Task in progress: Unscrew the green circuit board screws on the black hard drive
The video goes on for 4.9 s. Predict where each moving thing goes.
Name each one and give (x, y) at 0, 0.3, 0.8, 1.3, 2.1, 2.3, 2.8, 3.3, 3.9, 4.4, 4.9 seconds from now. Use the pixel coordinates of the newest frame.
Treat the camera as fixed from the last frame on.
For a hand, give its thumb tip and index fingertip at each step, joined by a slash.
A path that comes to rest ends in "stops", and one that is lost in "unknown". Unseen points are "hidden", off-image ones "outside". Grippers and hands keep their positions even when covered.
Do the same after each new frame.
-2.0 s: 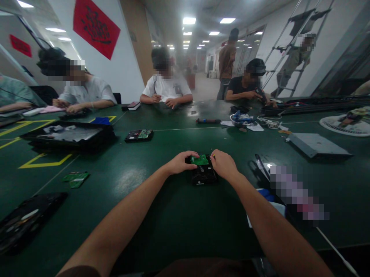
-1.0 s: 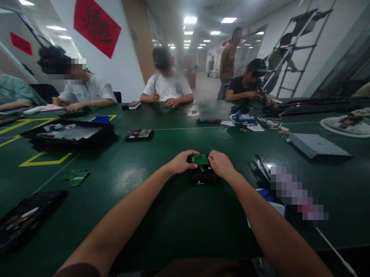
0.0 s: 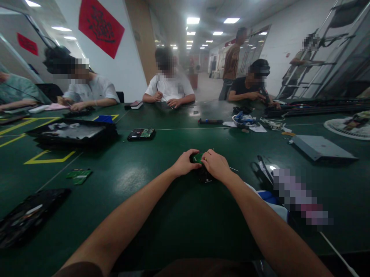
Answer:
yellow and black screwdriver: (231, 168) (231, 168) (232, 169) (215, 147) (216, 147) (215, 148) (226, 147) (234, 150) (231, 178) stops
left hand: (201, 166)/(200, 151) (201, 166)/(200, 151) (200, 166)/(200, 153) (200, 166)/(200, 154) (200, 165)/(200, 155) (201, 165)/(200, 155) (201, 165)/(201, 155) (201, 166)/(201, 155) (209, 166)/(197, 157) (213, 180)/(201, 154) (209, 181)/(204, 155)
right hand: (203, 159)/(203, 160) (203, 160)/(203, 161) (203, 161)/(203, 162) (216, 150)/(212, 137) (210, 149)/(215, 138) (209, 151)/(214, 139) (221, 144)/(223, 136) (232, 142)/(234, 136) (212, 155)/(211, 153) (209, 155)/(210, 156) (208, 155)/(210, 158)

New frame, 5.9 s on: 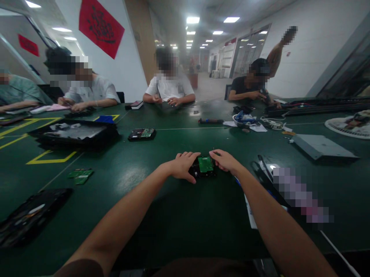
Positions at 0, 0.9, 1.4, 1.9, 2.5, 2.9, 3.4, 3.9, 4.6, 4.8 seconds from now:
yellow and black screwdriver: hidden hidden (224, 153) (225, 135) (221, 138) (221, 140) (219, 141) (213, 144) stops
left hand: (195, 182)/(202, 153) (202, 179)/(199, 157) (203, 179)/(201, 154) (203, 174)/(203, 156) stops
right hand: (209, 152)/(209, 153) (208, 157)/(213, 164) (219, 146)/(220, 138) (220, 135)/(223, 131) (215, 136)/(221, 130) (216, 143)/(224, 129) (215, 144)/(224, 129) (210, 148)/(217, 132) stops

